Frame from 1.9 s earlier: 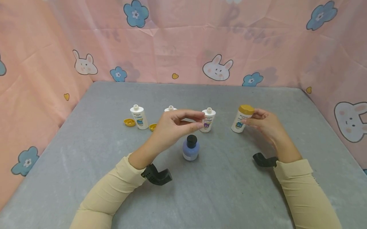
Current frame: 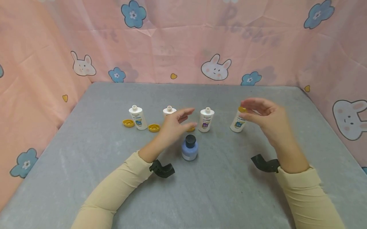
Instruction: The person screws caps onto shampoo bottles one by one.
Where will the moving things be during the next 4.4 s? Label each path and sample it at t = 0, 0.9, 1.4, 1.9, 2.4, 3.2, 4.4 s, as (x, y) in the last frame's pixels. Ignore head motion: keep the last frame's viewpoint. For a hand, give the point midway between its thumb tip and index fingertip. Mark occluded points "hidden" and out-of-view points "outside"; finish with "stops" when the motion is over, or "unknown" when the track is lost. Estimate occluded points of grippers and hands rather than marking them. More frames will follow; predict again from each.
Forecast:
gold oval bottle cap: (191, 129) (191, 129) (191, 129) (191, 129) (190, 128) (193, 130) (193, 119)
left hand: (201, 117) (200, 122) (199, 124) (198, 125) (199, 126) (199, 129) (201, 120)
right hand: (245, 108) (229, 117) (223, 120) (219, 119) (212, 118) stops

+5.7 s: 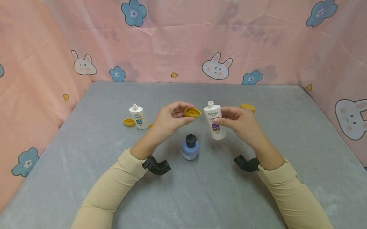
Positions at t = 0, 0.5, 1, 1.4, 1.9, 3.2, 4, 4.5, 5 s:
white shampoo bottle with purple label: (214, 122) (216, 122) (216, 123) (216, 124) (215, 126) (213, 132) stops
gold oval bottle cap: (192, 113) (192, 111) (192, 110) (192, 110) (193, 111) (198, 118) (199, 121) stops
left hand: (199, 114) (199, 111) (197, 111) (197, 109) (198, 109) (202, 117) (204, 120) (204, 123) (204, 118)
right hand: (218, 116) (218, 116) (219, 117) (217, 119) (215, 121) (212, 127) stops

